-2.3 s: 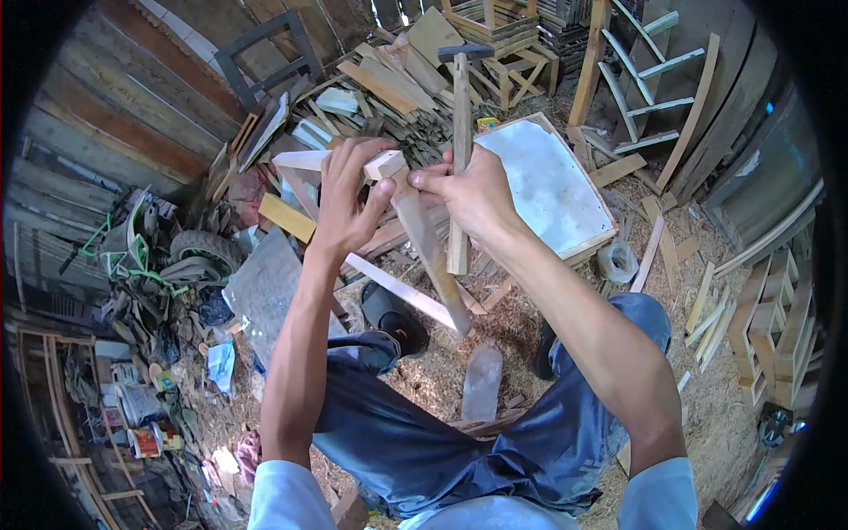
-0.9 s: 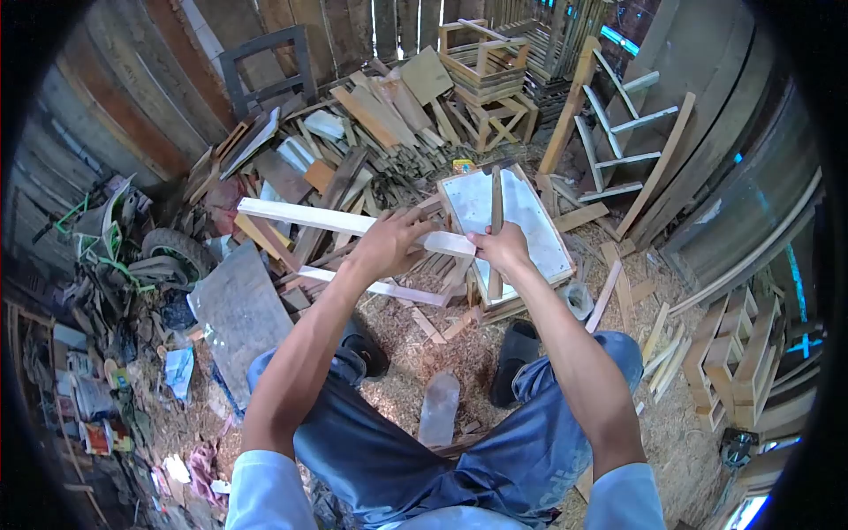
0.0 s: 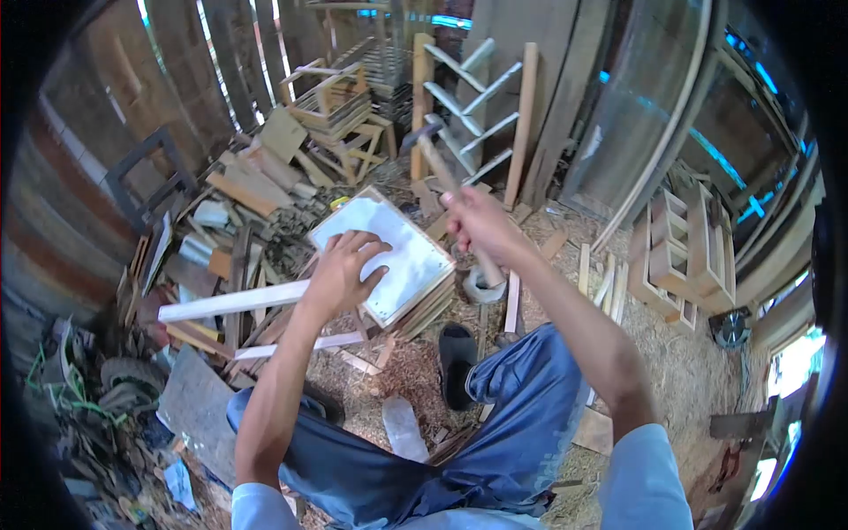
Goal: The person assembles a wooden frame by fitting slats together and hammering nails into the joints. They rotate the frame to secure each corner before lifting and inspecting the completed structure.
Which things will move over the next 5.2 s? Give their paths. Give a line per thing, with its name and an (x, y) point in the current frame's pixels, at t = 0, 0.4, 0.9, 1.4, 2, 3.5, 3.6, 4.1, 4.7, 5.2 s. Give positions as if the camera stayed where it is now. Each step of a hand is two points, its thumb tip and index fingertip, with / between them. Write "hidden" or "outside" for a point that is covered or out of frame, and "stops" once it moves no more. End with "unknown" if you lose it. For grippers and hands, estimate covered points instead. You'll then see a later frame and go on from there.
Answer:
wooden-handled hammer: (448, 183) (509, 245) (489, 273) (491, 270) (508, 264) (433, 286) (432, 285) (421, 289) stops
left hand: (383, 272)/(387, 251) (489, 280)/(491, 274) (477, 290)/(478, 283) (478, 287)/(475, 285) (492, 284)/(491, 276) (395, 291)/(392, 291) stops
right hand: (446, 199)/(445, 205) (505, 262)/(511, 260) (487, 294)/(494, 286) (489, 287)/(496, 283) (497, 280)/(505, 279) (429, 298)/(434, 289) (429, 298)/(434, 288) (427, 309)/(438, 303) stops

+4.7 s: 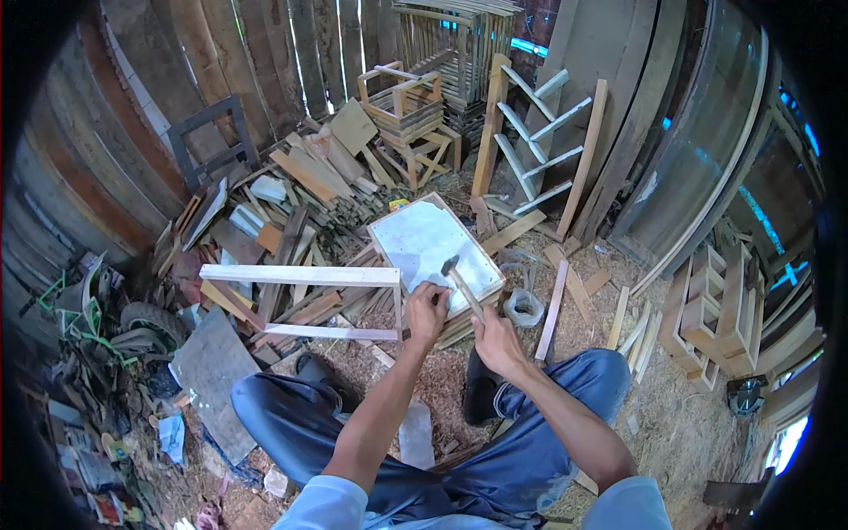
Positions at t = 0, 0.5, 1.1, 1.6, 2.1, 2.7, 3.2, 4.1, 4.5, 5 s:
wooden-handled hammer: (470, 299) (472, 296) (477, 289) (467, 295) (463, 304) (457, 322) (455, 306) (451, 314) (429, 241) (380, 226)
small metal nail: (437, 299) hidden hidden hidden (423, 308) (426, 309) (420, 311) hidden hidden (369, 249)
left hand: (448, 293)/(444, 292) (449, 291)/(445, 292) (447, 295)/(444, 294) (428, 313)/(428, 308) (425, 308)/(425, 306) (429, 310)/(427, 309) (428, 315)/(423, 310) (428, 306)/(424, 305) (401, 285)/(405, 276) (371, 254)/(371, 249)
right hand: (475, 317)/(485, 319) (477, 317)/(485, 315) (479, 307)/(487, 309) (473, 314)/(483, 313) (469, 323)/(478, 321) (464, 341)/(475, 337) (461, 325)/(471, 322) (463, 331)/(473, 329) (426, 257)/(438, 258) (381, 247)/(392, 249)

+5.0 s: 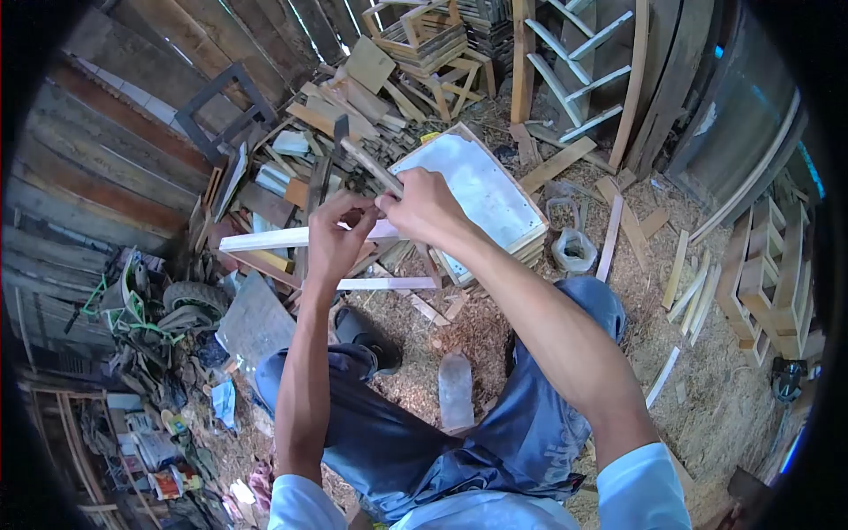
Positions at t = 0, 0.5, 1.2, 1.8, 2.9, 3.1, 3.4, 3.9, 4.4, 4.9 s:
wooden-handled hammer: (382, 175) (439, 203) (387, 200) (385, 200) (435, 217) (433, 213) (434, 211) (433, 212) (437, 221) (437, 220)
rectangular wooden slat frame: (338, 260) (340, 258) (317, 260) (314, 259) (325, 263) stops
left hand: (374, 211)/(374, 204) (386, 197)/(386, 198) (351, 200)/(350, 204) (338, 196)/(339, 200) (380, 207)/(377, 204) (358, 203)/(357, 194) (378, 231)/(377, 217) (395, 223)/(397, 216) (390, 218)/(385, 214) (391, 221)/(387, 217)
right hand: (384, 201)/(401, 200) (422, 227)/(437, 214) (375, 245)/(389, 219) (368, 243)/(386, 221) (403, 228)/(422, 224) (404, 224)/(423, 220) (403, 226)/(426, 220) (411, 227)/(427, 217) (416, 236)/(426, 224) (416, 235)/(426, 223)

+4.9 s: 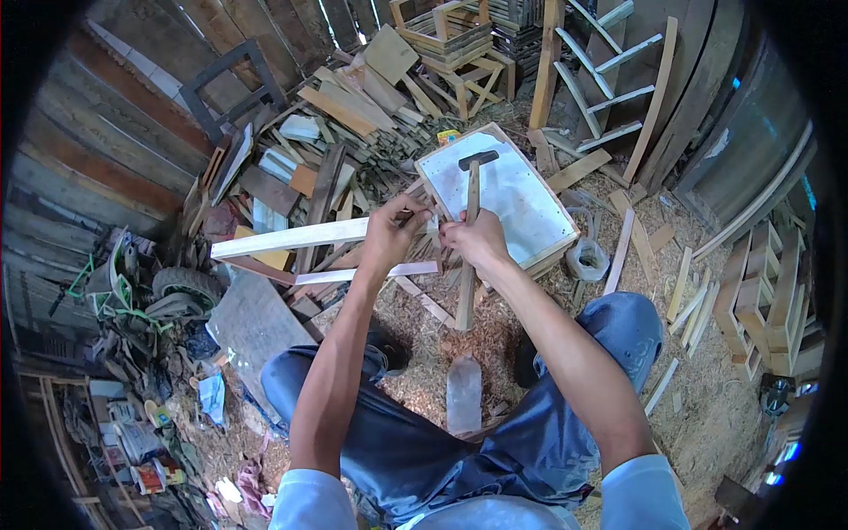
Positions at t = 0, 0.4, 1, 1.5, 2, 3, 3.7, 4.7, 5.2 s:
wooden-handled hammer: (472, 220) (472, 221) (471, 219) (470, 219) (470, 218) (469, 218) (470, 216) (472, 204) (482, 235)
right hand: (449, 234)/(459, 222) (448, 232)/(459, 222) (444, 227)/(455, 225) (446, 232)/(456, 228) (446, 229)/(456, 228) (447, 226)/(458, 227) (447, 222)/(453, 229) (453, 209)/(455, 218) (487, 259)/(499, 259)

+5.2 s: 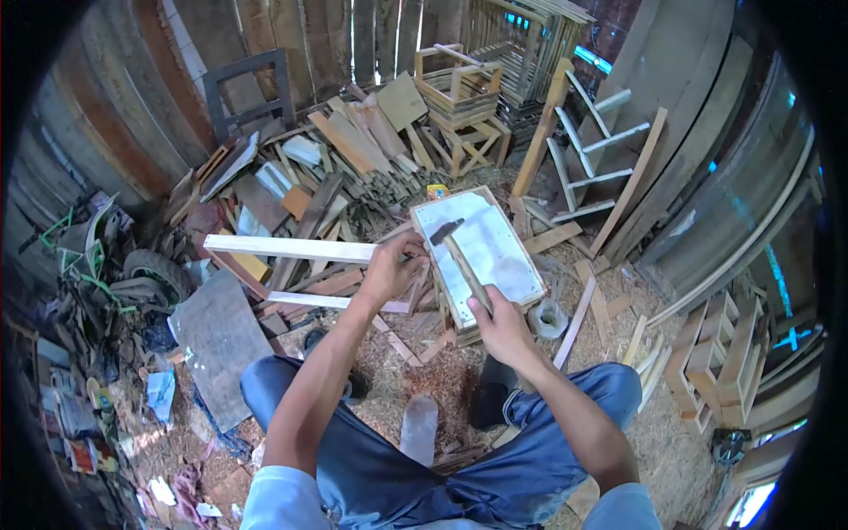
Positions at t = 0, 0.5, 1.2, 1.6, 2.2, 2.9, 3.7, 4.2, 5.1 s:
wooden-handled hammer: (470, 278) (458, 280) (461, 279) (461, 276) (458, 277) (453, 261) (449, 270) (455, 266) (463, 266)
rectangular wooden slat frame: (325, 274) (328, 274) (325, 276) (325, 276) (325, 276) (345, 277) (338, 278) stops
left hand: (425, 260)/(420, 241) (425, 261)/(418, 240) (424, 260)/(417, 239) (425, 260)/(416, 240) (424, 262)/(417, 241) (421, 277)/(425, 248) (420, 281)/(420, 253) (416, 272)/(395, 251) (420, 275)/(421, 246)
right hand: (472, 298)/(481, 300) (467, 304)/(476, 301) (466, 299)/(478, 304) (467, 301)/(477, 306) (466, 302)/(479, 307) (439, 276)/(445, 269) (434, 279)/(438, 277) (438, 274)/(440, 273) (459, 275)/(464, 278)

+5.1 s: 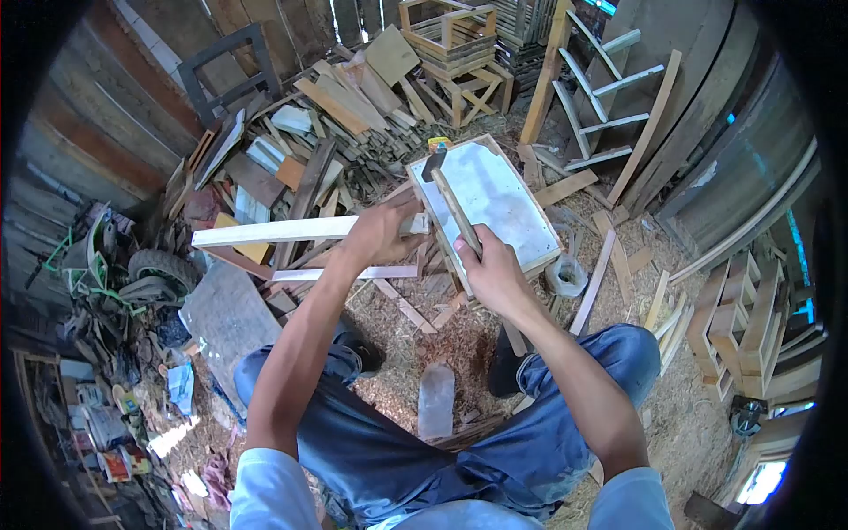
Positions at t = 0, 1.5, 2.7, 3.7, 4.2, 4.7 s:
wooden-handled hammer: (465, 229) (466, 242) (461, 251) (457, 250) (460, 248) (465, 228)
left hand: (419, 241)/(418, 208) (423, 228)/(397, 207) (423, 243)/(396, 222) stops
right hand: (460, 241)/(467, 243) (467, 262)/(471, 262) (471, 279)/(483, 278) (466, 278)/(482, 279) (469, 274)/(482, 275) (467, 268)/(481, 273)

